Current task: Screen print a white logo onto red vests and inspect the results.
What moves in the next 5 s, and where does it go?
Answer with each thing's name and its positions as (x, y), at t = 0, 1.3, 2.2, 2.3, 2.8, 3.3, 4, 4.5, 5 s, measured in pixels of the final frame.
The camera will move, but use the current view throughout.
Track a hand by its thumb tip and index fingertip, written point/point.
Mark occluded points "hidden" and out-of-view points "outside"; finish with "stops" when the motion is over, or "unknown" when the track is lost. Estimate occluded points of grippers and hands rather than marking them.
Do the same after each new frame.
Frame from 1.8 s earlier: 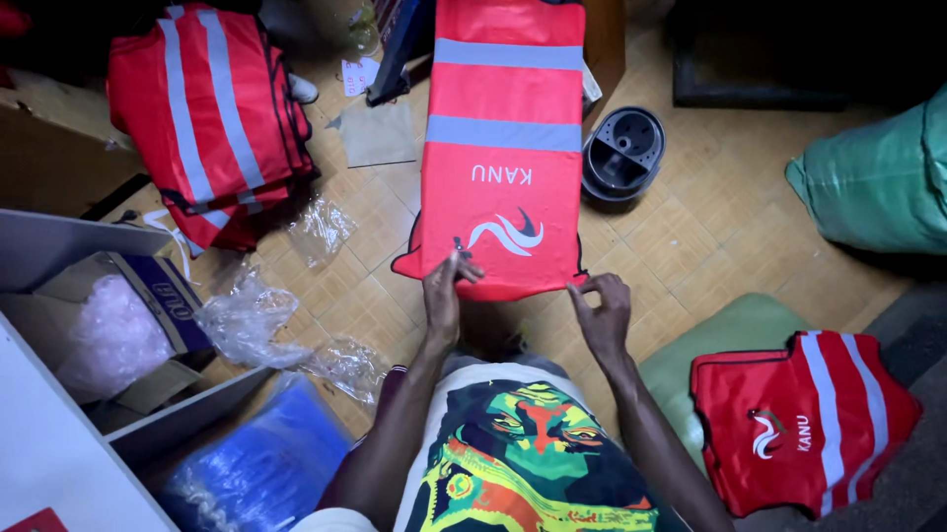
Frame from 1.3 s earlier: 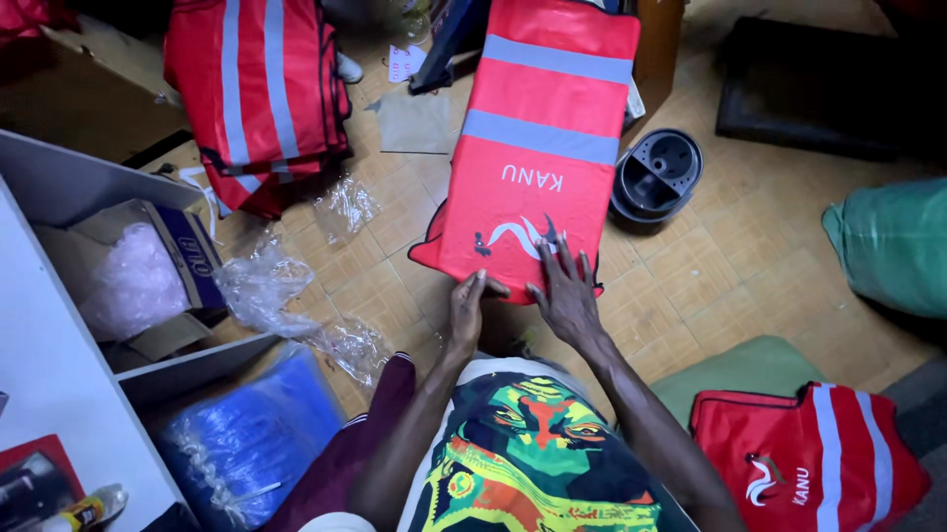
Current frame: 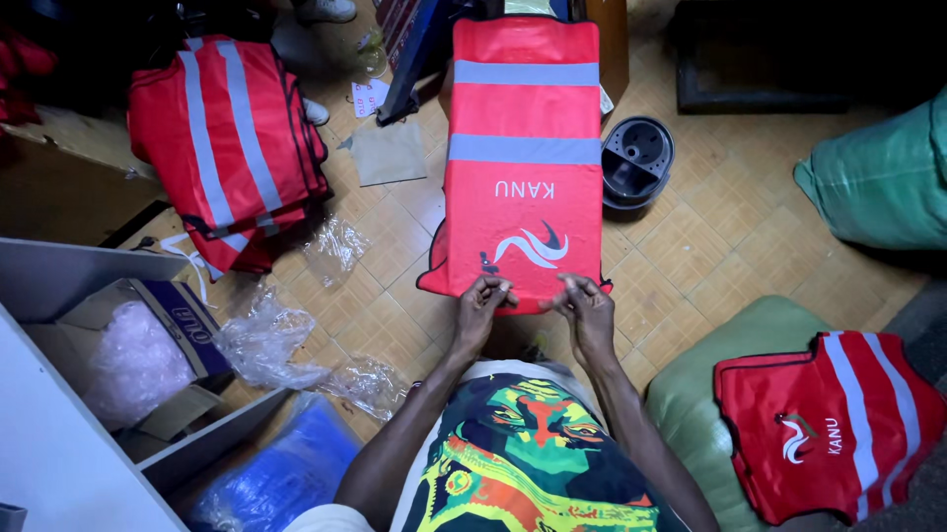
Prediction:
red KANU vest with grey stripes: (525, 166) (520, 168) (520, 168) (520, 168) (515, 158) (521, 149) (527, 123) (517, 148) (477, 180)
left hand: (505, 285)/(510, 282) (639, 280)/(652, 262) (507, 247)/(513, 268) (476, 230)/(482, 254) (513, 204)/(514, 191) (485, 90)/(483, 75) (457, 116)/(454, 89) (444, 242)/(449, 237) (415, 300)/(416, 299)
right hand: (562, 284)/(563, 275) (665, 298)/(675, 270) (543, 313)/(540, 304) (552, 304)/(557, 304) (537, 202)/(541, 197) (566, 89)/(565, 75) (577, 116)/(581, 87) (597, 224)/(584, 211) (591, 308)/(589, 305)

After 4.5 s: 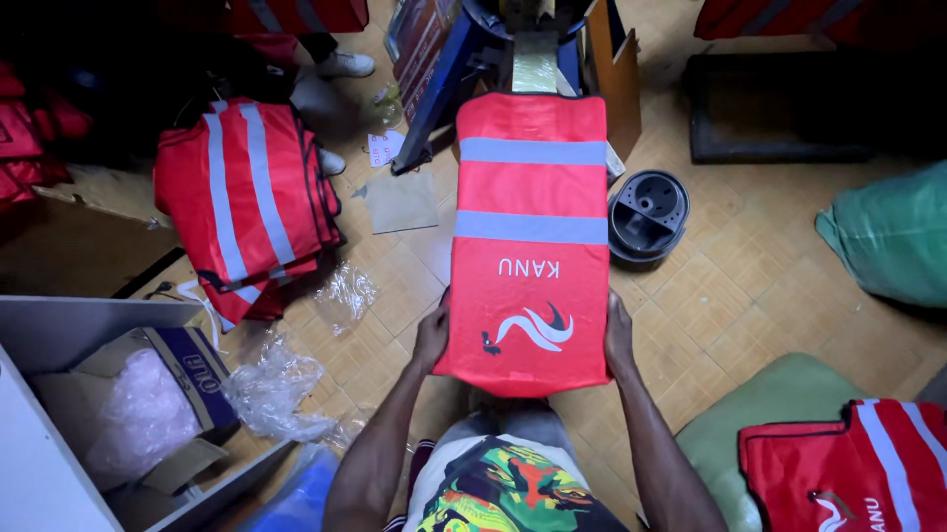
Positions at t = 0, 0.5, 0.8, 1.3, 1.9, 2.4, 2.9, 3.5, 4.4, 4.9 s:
red KANU vest with grey stripes: (530, 244) (487, 290) (410, 297) (274, 288) (274, 288) (274, 288) hidden hidden hidden hidden
red KANU vest with grey stripes: (799, 18) (799, 18) (799, 18) (799, 18) (799, 18) (577, 237) (569, 235) (552, 239) stops
left hand: (455, 308)/(460, 301) (425, 369)/(425, 366) (349, 383)/(329, 373) (432, 384)/(436, 389) (570, 404)/(573, 398) (545, 398)/(546, 382) (538, 394)/(539, 380) (517, 389)/(514, 376) (504, 375)/(505, 373) (506, 377)/(508, 375)
right hand: (614, 295)/(600, 279) (609, 379)/(606, 375) (600, 406)/(601, 391) (607, 405)/(609, 415) (625, 413)/(608, 410) (606, 420)/(608, 388) (609, 395)/(619, 392) (601, 386)/(611, 398) (610, 355)/(594, 333) (604, 360)/(598, 346)

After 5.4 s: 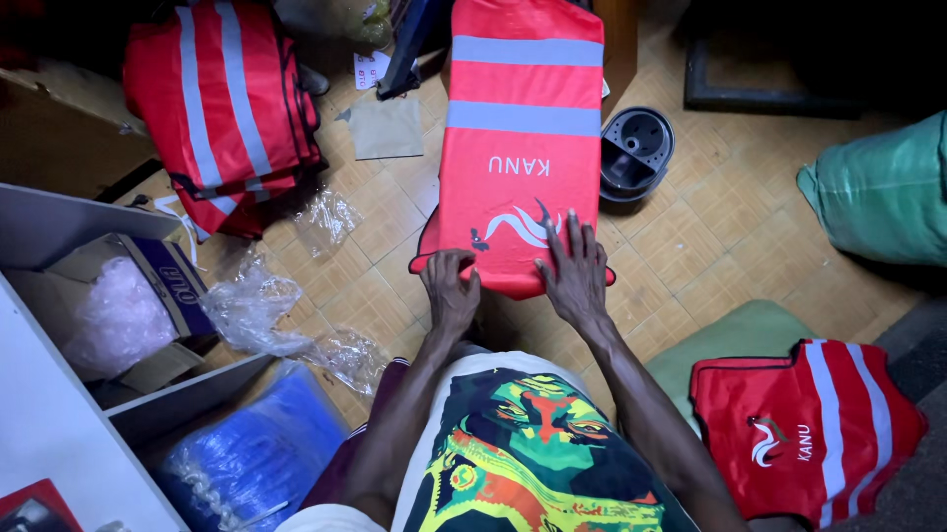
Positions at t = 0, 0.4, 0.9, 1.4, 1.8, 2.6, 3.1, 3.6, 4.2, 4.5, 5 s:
red KANU vest with grey stripes: (521, 145) (519, 144) (520, 142) (523, 144) (517, 144) (509, 141) (503, 142) (508, 155) (501, 167) stops
left hand: (475, 270)/(473, 257) (475, 273)/(473, 258) (474, 270)/(473, 256) (543, 277)/(533, 234) (538, 278)/(527, 233) (504, 294)/(506, 289) (433, 245)/(435, 258) (396, 302)/(391, 303) (377, 330)/(368, 302) (375, 330)/(371, 306) (373, 327)/(365, 300)
right hand: (536, 260)/(549, 224) (535, 260)/(545, 228) (599, 249)/(560, 238) (556, 282)/(543, 279) (557, 284)/(544, 281) (535, 295)/(536, 285) (580, 266)/(576, 268) (577, 314)/(579, 301) (592, 347)/(599, 327) (594, 342)/(600, 338) (590, 338)/(597, 336)

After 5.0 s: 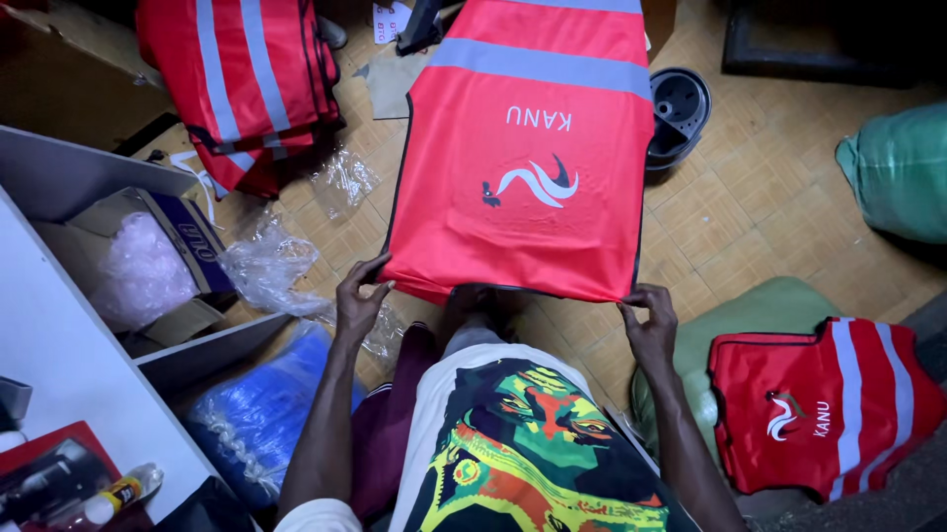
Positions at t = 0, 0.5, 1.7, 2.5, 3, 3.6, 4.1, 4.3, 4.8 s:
red KANU vest with grey stripes: (536, 115) (538, 114) (541, 87) (542, 91) (541, 87) (530, 84) (526, 89) (522, 131) (534, 96)
left hand: (397, 283)/(390, 255) (395, 275)/(398, 270) (514, 114)/(505, 76) outside outside (477, 57)/(461, 21) (454, 121)/(442, 106) (450, 140)/(439, 129) (455, 169)/(443, 173)
right hand: (620, 302)/(627, 300) (628, 303)/(622, 300) (574, 135)/(594, 101) (586, 7)/outside outside (587, 71)/(602, 29) (580, 140)/(599, 124) (581, 167)/(602, 152) (585, 202)/(596, 202)

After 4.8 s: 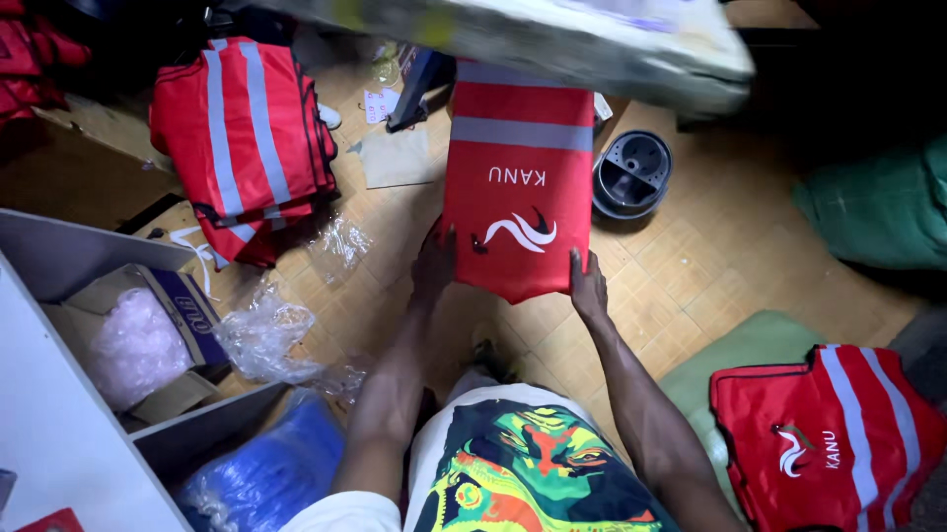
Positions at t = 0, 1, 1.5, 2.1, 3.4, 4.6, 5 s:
red KANU vest with grey stripes: (519, 160) (523, 175) (510, 177) (506, 174) (503, 165) stops
left hand: (454, 225)/(442, 230) (401, 314)/(385, 292) (406, 315)/(396, 304) (422, 296)/(417, 297) (474, 269)/(443, 238) (482, 284)/(455, 246) (496, 268)/(477, 231)
right hand: (574, 247)/(583, 248) (610, 333)/(620, 309) (582, 335)/(582, 327) (581, 323)/(579, 321) (513, 274)/(540, 240) (514, 292)/(534, 254) (512, 296)/(532, 252)

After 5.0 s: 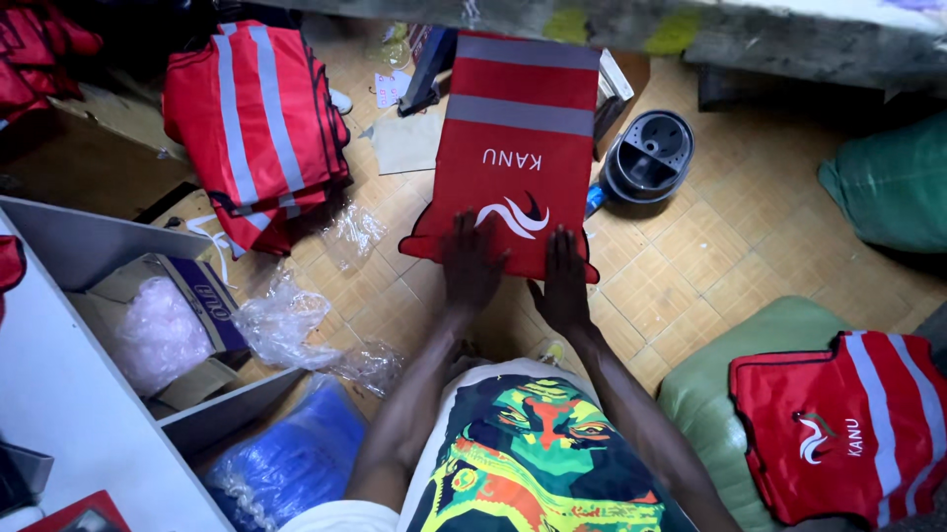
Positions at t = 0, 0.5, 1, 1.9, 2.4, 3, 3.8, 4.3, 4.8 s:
red KANU vest with grey stripes: (515, 140) (516, 140) (519, 145) (514, 148) (510, 142) (448, 138) (241, 36) (241, 36) hidden
red KANU vest with grey stripes: hidden hidden hidden hidden hidden hidden (801, 113) (801, 113) (550, 148)
left hand: (512, 251)/(492, 214) (519, 247)/(508, 208) (527, 269)/(515, 229) (538, 264)/(528, 223) (530, 272)/(523, 232) (475, 263)/(457, 236) (528, 307)/(533, 299) (551, 300)/(558, 279) (521, 294)/(523, 242)
right hand: (528, 280)/(549, 235) (531, 288)/(549, 234) (534, 296)/(537, 241) (535, 291)/(537, 240) (537, 296)/(536, 243) (516, 302)/(512, 278) (555, 312)/(542, 306) (574, 293)/(569, 277) (543, 296)/(555, 248)

